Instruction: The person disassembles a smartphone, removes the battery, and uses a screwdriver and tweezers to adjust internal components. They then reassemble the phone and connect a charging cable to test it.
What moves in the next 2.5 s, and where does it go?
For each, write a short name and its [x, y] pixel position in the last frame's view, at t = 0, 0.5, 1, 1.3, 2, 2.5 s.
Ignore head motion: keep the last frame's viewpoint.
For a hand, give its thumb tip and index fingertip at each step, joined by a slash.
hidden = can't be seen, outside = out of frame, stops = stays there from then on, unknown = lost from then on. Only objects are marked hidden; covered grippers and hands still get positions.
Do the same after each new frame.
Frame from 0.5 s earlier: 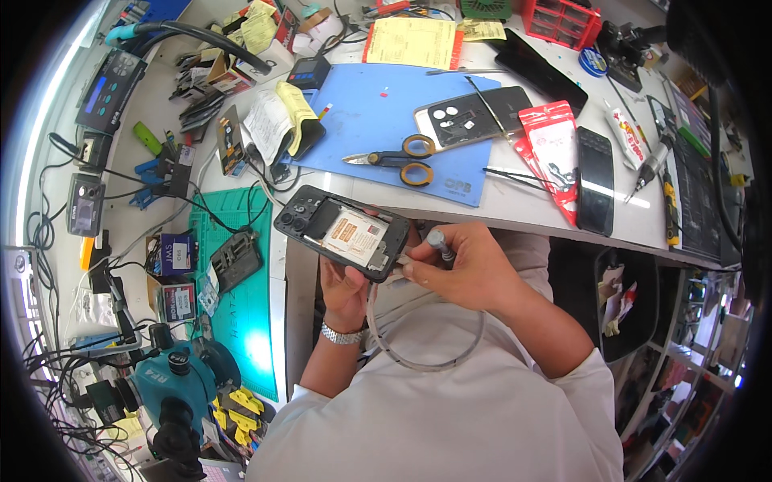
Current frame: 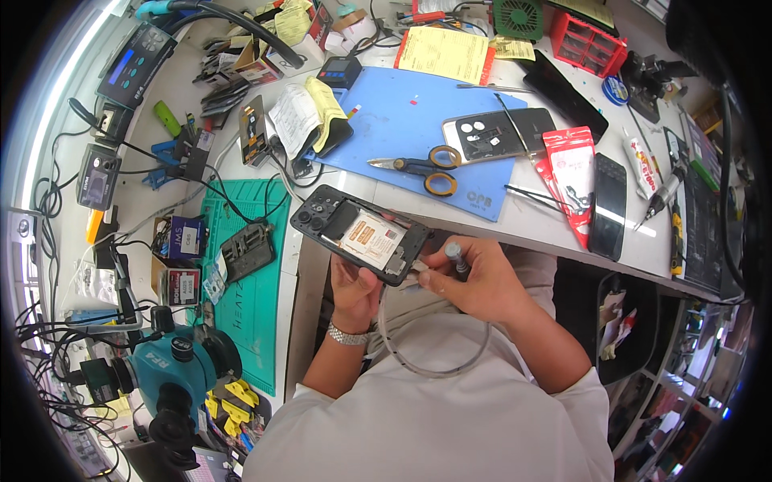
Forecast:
black smartphone with back cover removed: [361, 234] [321, 282] [299, 337] [274, 353] [286, 350] hidden
small gray precision screwdriver: [457, 257] [488, 274] [443, 161] [416, 105] [411, 110] [411, 110]
light gray charging cable: [425, 372] [458, 376] [387, 387] [364, 388] [340, 396] [352, 391]
left hand: [364, 274]/[360, 219] [321, 306]/[319, 256] [290, 342]/[297, 317] [259, 358]/[265, 335] [247, 362]/[238, 353] [253, 356]/[238, 349]
right hand: [422, 278]/[429, 274] [479, 277]/[486, 272] [448, 157]/[419, 134] [435, 91]/[426, 84] [551, 180]/[557, 162] [431, 218]/[422, 210]

